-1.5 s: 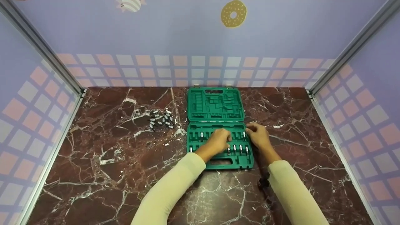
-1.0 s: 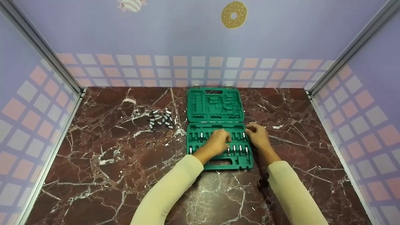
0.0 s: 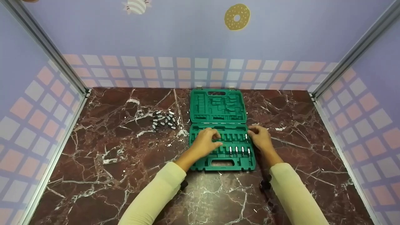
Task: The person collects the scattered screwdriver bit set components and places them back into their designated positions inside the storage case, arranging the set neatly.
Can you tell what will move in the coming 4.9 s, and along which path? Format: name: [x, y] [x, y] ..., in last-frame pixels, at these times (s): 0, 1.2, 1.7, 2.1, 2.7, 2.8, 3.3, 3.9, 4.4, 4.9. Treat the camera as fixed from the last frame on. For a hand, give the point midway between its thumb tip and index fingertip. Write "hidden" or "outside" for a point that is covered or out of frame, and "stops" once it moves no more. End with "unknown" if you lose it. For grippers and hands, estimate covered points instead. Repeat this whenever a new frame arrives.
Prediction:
left hand: [220, 138] [182, 131] [168, 127] [158, 124] [153, 122] [153, 122] [153, 123] [150, 124] [150, 124] [157, 123]

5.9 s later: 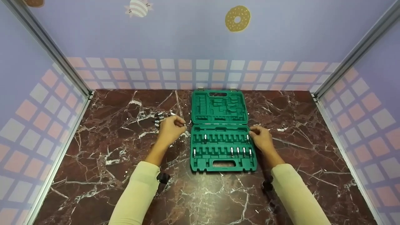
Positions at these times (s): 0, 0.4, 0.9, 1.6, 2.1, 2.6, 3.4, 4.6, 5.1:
silver bit socket with dark tip: [185, 125] [196, 127] [205, 129] [222, 143] [226, 148] [227, 150] stops
left hand: [183, 123] [194, 126] [204, 127] [221, 140] [224, 145] [227, 146] [226, 144] [226, 144] [222, 141]

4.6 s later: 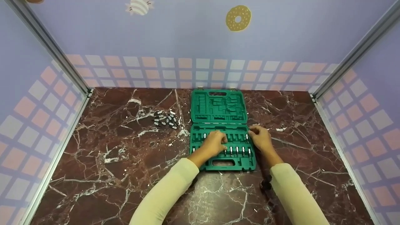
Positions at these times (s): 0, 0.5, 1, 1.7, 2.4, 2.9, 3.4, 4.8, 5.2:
silver bit socket with dark tip: [156, 124] [156, 124] [156, 124] [156, 124] hidden hidden [158, 125] [159, 128] [164, 129]
left hand: [225, 143] [221, 140] [210, 137] [186, 132] [166, 124] [159, 122] [157, 122] [159, 124] [163, 125]

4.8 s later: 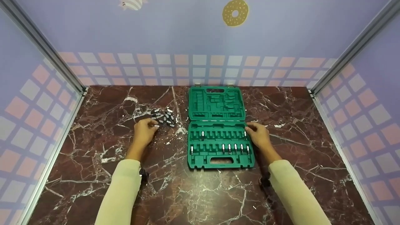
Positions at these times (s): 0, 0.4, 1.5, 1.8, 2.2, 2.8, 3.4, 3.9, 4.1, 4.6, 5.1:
silver bit socket with dark tip: [156, 126] [161, 127] [185, 131] [193, 134] [202, 137] [213, 144] [217, 146] stops
left hand: [156, 123] [160, 123] [183, 127] [191, 130] [201, 134] [212, 140] [217, 142] stops

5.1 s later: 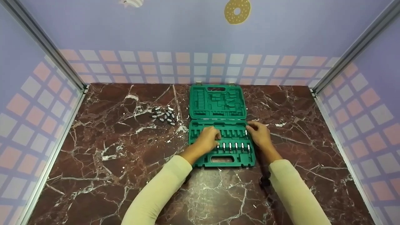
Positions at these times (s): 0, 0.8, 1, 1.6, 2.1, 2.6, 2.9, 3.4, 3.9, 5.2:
silver bit socket with dark tip: [172, 124] [172, 124] [172, 124] [172, 124] [172, 124] [172, 124] [172, 123] [172, 123] [174, 121] [188, 128]
left hand: [218, 138] [205, 132] [198, 130] [176, 125] [173, 123] [173, 123] [173, 122] [172, 121] [173, 120] [188, 126]

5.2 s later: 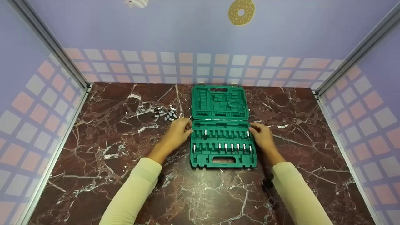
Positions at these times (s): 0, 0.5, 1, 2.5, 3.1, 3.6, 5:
silver bit socket with dark tip: [190, 128] [201, 134] [209, 139] [213, 147] stops
left hand: [191, 126] [201, 132] [208, 137] [213, 140] [213, 140] [213, 140] [178, 126]

